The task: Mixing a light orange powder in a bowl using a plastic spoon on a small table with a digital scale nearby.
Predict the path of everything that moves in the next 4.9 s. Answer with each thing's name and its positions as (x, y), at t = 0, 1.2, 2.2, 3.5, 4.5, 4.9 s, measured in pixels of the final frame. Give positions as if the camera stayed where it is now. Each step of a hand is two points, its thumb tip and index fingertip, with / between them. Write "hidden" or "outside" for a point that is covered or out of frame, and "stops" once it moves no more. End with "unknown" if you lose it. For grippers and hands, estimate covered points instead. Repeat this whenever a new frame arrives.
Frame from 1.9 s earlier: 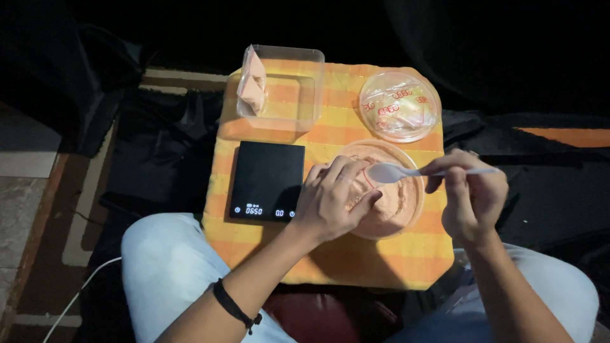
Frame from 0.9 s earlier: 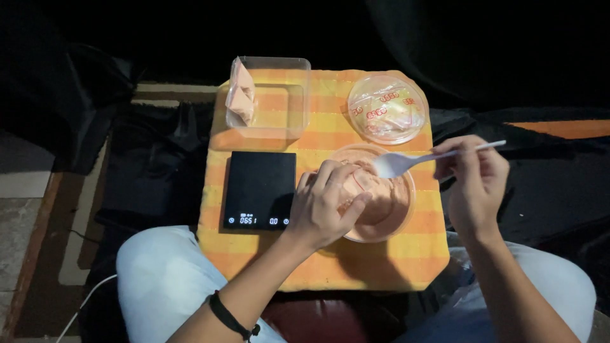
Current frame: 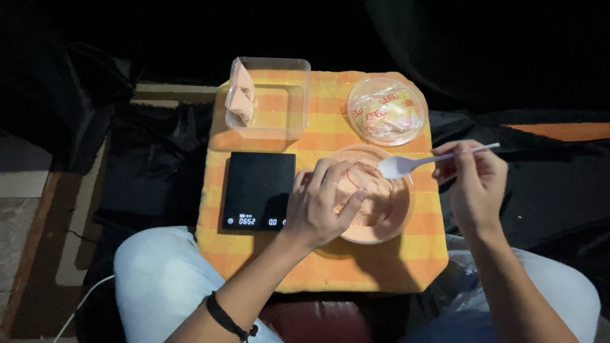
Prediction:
white plastic spoon: (429, 159) (404, 171) (411, 177) (414, 164) (398, 171) (423, 158)
small clear zip bag with red seal: (349, 183) (346, 183) (330, 178) (343, 181) stops
left hand: (364, 194)/(350, 168) (363, 194)/(351, 167) (351, 185)/(333, 161) (361, 191)/(342, 167) stops
right hand: (461, 141)/(437, 152) (435, 168)/(411, 170) (432, 155)/(414, 169) (443, 148)/(419, 155) (413, 158)/(397, 166) (467, 147)/(434, 149)

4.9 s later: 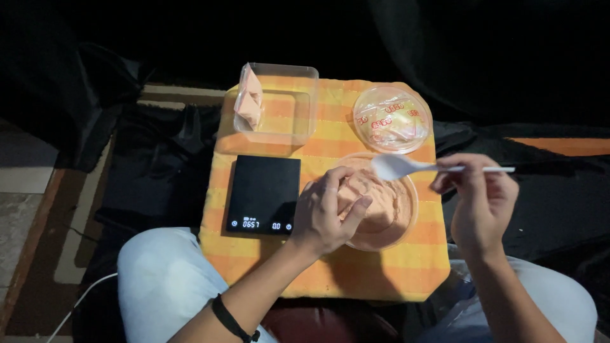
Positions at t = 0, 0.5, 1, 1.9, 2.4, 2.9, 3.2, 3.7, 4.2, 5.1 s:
white plastic spoon: (429, 168) (421, 193) (429, 174) (405, 195) (437, 164) (424, 173) (411, 186) (437, 165) (401, 179) (407, 182)
small clear zip bag with red seal: (349, 191) (349, 190) (354, 191) (344, 190) (359, 195) (347, 189) (346, 185) (355, 192) (348, 190) (378, 187)
left hand: (369, 200)/(351, 171) (366, 199)/(351, 172) (368, 202)/(355, 177) (357, 201)/(352, 170) (371, 207)/(362, 180) (358, 207)/(346, 174) (357, 196)/(346, 170) (372, 203)/(360, 179) (365, 205)/(351, 173) (365, 195)/(350, 169)
right hand: (472, 159)/(439, 160) (435, 167)/(420, 186) (461, 151)/(435, 165) (421, 173)/(409, 187) (476, 145)/(450, 156) (451, 156)/(429, 167) (432, 168)/(413, 177) (473, 149)/(445, 154) (425, 169)/(408, 172) (369, 212)/(376, 197)

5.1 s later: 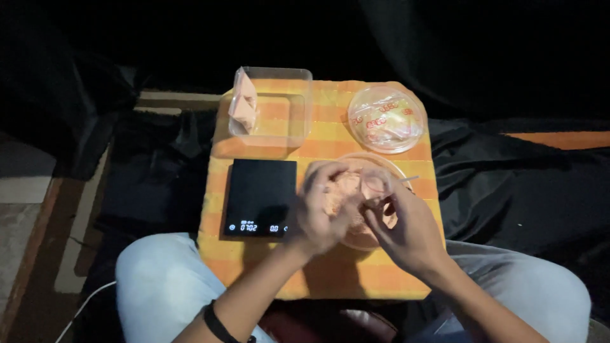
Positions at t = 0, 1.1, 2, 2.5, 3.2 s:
left hand: (360, 195)/(344, 169) (366, 206)/(369, 189) (364, 199)/(364, 197) (341, 173)/(337, 198) (366, 205)/(349, 190)
right hand: (365, 212)/(372, 197) (375, 197)/(383, 181) (379, 198)/(380, 191) (395, 185)/(388, 178) (380, 195)/(381, 188)

